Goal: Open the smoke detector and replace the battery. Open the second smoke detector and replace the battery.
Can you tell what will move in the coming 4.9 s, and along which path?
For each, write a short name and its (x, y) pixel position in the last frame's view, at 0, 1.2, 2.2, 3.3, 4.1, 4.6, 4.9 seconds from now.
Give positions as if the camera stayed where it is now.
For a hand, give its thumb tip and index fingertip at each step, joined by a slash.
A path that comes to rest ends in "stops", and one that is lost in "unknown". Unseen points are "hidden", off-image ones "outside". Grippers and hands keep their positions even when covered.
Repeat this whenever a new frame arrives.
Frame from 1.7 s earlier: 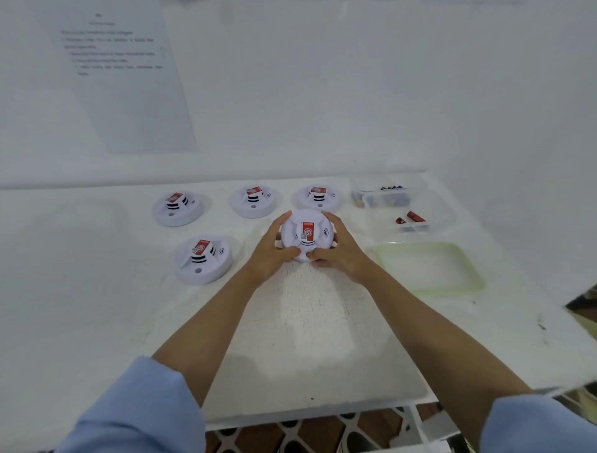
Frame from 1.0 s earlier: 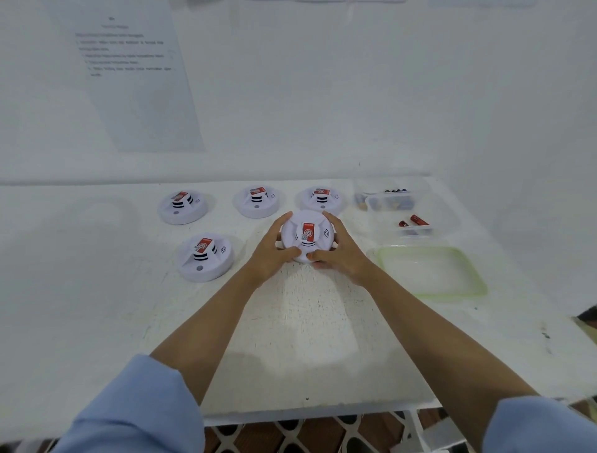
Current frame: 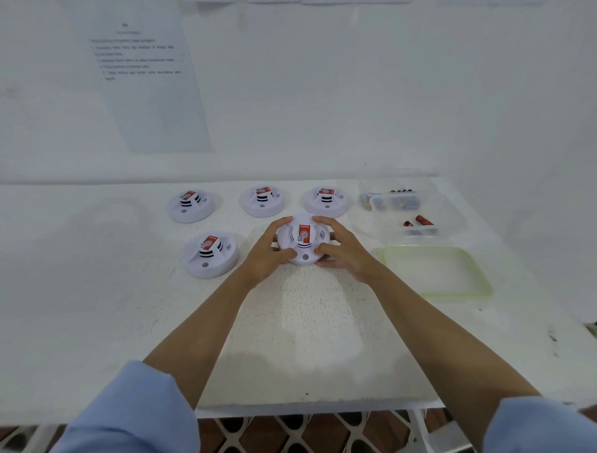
white smoke detector: (326, 200) (326, 200) (326, 200) (326, 200) (326, 202) (324, 198) (346, 161)
left hand: (298, 250)/(293, 218) (297, 250)/(293, 220) (300, 247)/(293, 226) (294, 223)/(296, 206) (334, 217)/(319, 201) (332, 215)/(313, 187) (362, 181)/(339, 154)
right hand: (311, 248)/(311, 220) (312, 248)/(311, 221) (309, 256)/(309, 229) (319, 227)/(320, 204) (327, 190)/(331, 184) (326, 187)/(328, 179) (348, 150)/(354, 137)

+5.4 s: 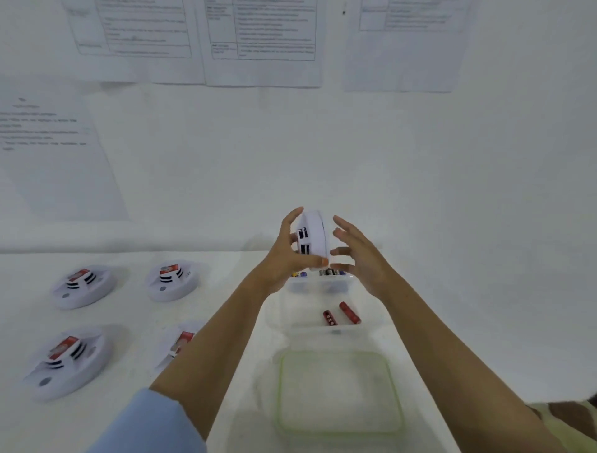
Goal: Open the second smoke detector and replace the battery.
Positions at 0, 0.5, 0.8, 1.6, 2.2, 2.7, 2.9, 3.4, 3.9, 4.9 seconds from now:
white smoke detector: (312, 239) (322, 255) (315, 259) (303, 258) (301, 258) (301, 259) (299, 266) (286, 290) (281, 298) (285, 266)
white mounting plate: hidden (323, 255) (315, 259) (305, 256) (303, 256) (306, 257) (307, 263) (329, 328) (338, 383) (338, 383)
dark blue battery: hidden hidden hidden hidden hidden hidden hidden (298, 298) (293, 308) (295, 269)
blue and yellow battery: hidden hidden hidden hidden hidden hidden hidden (306, 289) (301, 297) (303, 267)
left hand: (327, 272)/(309, 214) (327, 290)/(309, 228) (323, 298)/(304, 235) (314, 290)/(292, 236) (311, 293)/(300, 237) (308, 293)/(297, 243) (309, 300)/(297, 253) (301, 340)/(277, 270) (291, 346)/(267, 273) (295, 301)/(282, 244)
right hand: (334, 227)/(330, 216) (324, 250)/(330, 233) (314, 258)/(323, 233) (305, 269)/(310, 223) (307, 279)/(300, 240) (309, 281)/(300, 241) (311, 287)/(300, 246) (343, 367)/(332, 323) (330, 362)/(329, 337) (299, 278)/(297, 248)

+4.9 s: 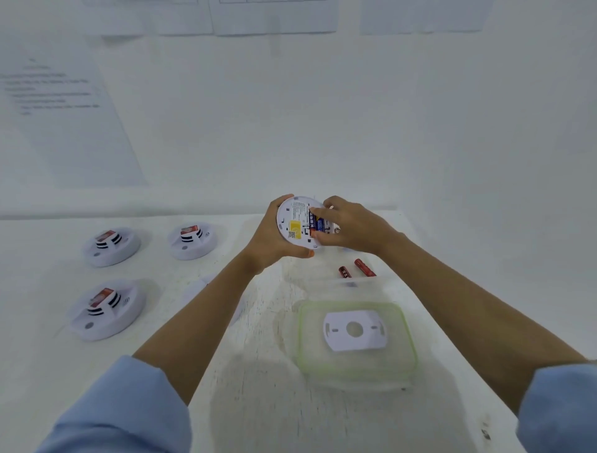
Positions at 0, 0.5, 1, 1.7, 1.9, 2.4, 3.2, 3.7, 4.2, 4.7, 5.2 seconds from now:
white smoke detector: (302, 222) (306, 221) (306, 220) (307, 220) (301, 217) (309, 218) (314, 219) (306, 217) (304, 211) stops
dark blue battery: (312, 223) (316, 222) (316, 222) (322, 224) (345, 231) (352, 273) stops
blue and yellow battery: (320, 223) (324, 222) (324, 220) (318, 219) (317, 218) (325, 219) (330, 214) (364, 254) (361, 270) stops
black battery: hidden hidden hidden hidden hidden hidden hidden (338, 230) (335, 217) (331, 205) (328, 192)
left hand: (312, 255)/(298, 202) (317, 253)/(302, 203) (317, 252)/(301, 202) (316, 255)/(302, 202) (311, 253)/(292, 198) (318, 254)/(300, 200) (323, 254)/(305, 200) (318, 251)/(296, 198) (313, 244)/(293, 194) (316, 238)/(296, 191) (314, 245)/(293, 194)
right hand: (316, 234)/(313, 206) (319, 229)/(316, 206) (316, 233)/(314, 208) (321, 243)/(322, 216) (346, 251)/(342, 223) (322, 221)/(324, 209) (321, 218)/(332, 204) (358, 250)/(359, 246) (335, 228)/(336, 217) (335, 234)/(332, 225) (326, 201)/(329, 187)

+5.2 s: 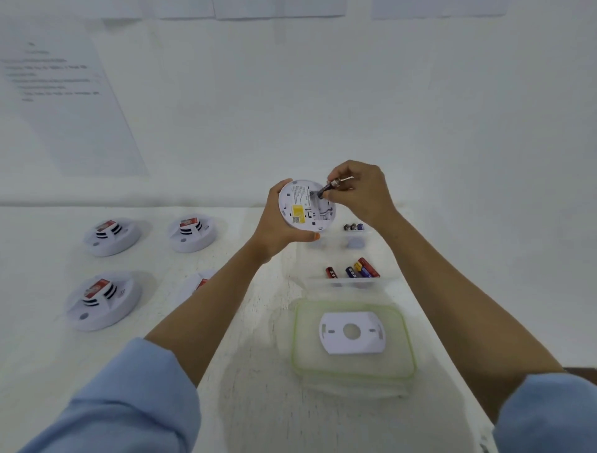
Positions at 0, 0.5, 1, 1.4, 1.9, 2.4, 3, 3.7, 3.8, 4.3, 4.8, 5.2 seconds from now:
white smoke detector: (307, 205) (307, 205) (316, 209) (309, 204) (306, 203) (312, 200) (308, 200) (307, 201) (308, 202) (307, 205) (304, 225) (297, 255)
black battery: (329, 187) (325, 204) (326, 199) (322, 190) (317, 199) (322, 198) (316, 199) (315, 199) (315, 200) (316, 204) (314, 226) (308, 253)
black battery: (347, 227) (347, 227) (347, 227) (347, 227) (347, 227) (347, 227) (338, 207) (327, 185) (325, 192) (323, 203) (323, 226) (318, 254)
left hand: (314, 241)/(294, 189) (318, 244)/(296, 188) (328, 245)/(306, 189) (321, 240)/(299, 186) (321, 240)/(299, 186) (323, 237)/(303, 181) (318, 232)/(298, 182) (319, 237)/(297, 183) (318, 237)/(297, 183) (317, 242)/(298, 186) (312, 268)/(294, 206) (309, 300)/(286, 227)
right hand: (327, 196)/(330, 182) (322, 212)/(318, 197) (324, 191)/(328, 187) (326, 188)/(325, 177) (320, 213)/(315, 205) (321, 206)/(317, 191) (348, 226)/(347, 220) (322, 188)/(329, 175) (320, 193)/(325, 178) (321, 197)/(319, 197) (326, 227)/(321, 207) (351, 333)/(342, 302)

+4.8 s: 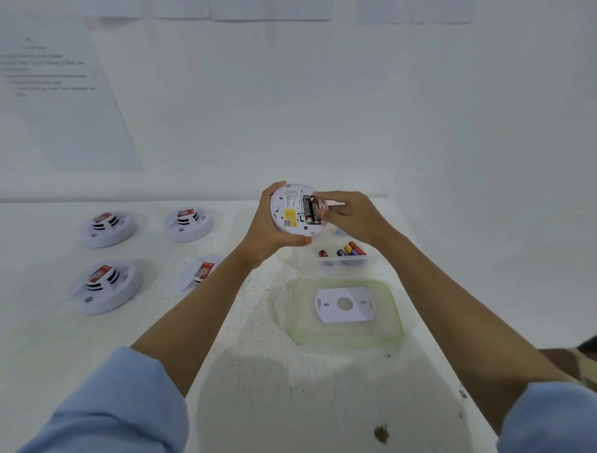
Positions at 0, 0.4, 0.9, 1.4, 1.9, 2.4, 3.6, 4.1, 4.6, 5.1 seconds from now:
white smoke detector: (298, 209) (294, 234) (287, 254) (287, 223) (299, 213) (304, 211) (249, 204) (245, 219) stops
white mounting plate: (344, 305) (344, 305) (341, 306) (299, 215) (305, 213) (306, 210) hidden hidden hidden hidden
black battery: (308, 210) (304, 234) (297, 252) hidden hidden hidden hidden hidden hidden hidden
black battery: (316, 210) (313, 234) (307, 253) hidden hidden hidden hidden hidden hidden hidden
left hand: (308, 247)/(289, 192) (306, 274)/(283, 210) (302, 296)/(276, 228) (300, 259)/(284, 199) (309, 249)/(293, 191) (311, 248)/(298, 191) (244, 209)/(230, 184) (240, 232)/(236, 200) stops
right hand: (319, 210)/(313, 192) (345, 304)/(335, 278) (343, 325)/(334, 284) (300, 235)/(297, 200) (307, 232)/(300, 197) (306, 228)/(295, 194) (262, 200)/(261, 181) (244, 232)/(258, 209) stops

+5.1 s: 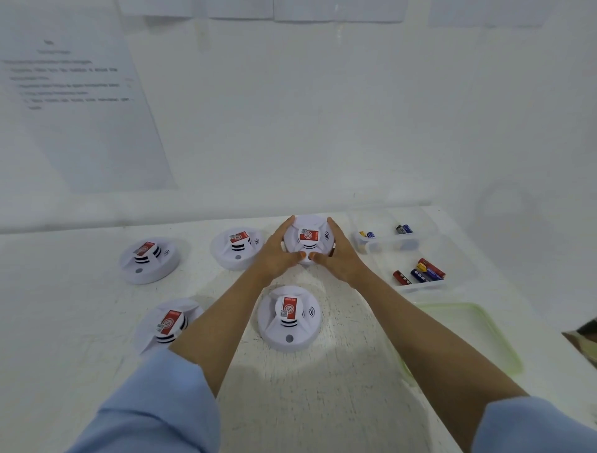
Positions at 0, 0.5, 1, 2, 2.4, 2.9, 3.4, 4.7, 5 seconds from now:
right hand: (310, 257)/(319, 229) (308, 255)/(322, 224) (323, 246)/(321, 221) (324, 245)/(321, 221) (323, 246)/(321, 222) (323, 245)/(322, 222) (324, 245)/(321, 222) (330, 239)/(326, 225) (328, 242)/(323, 227)

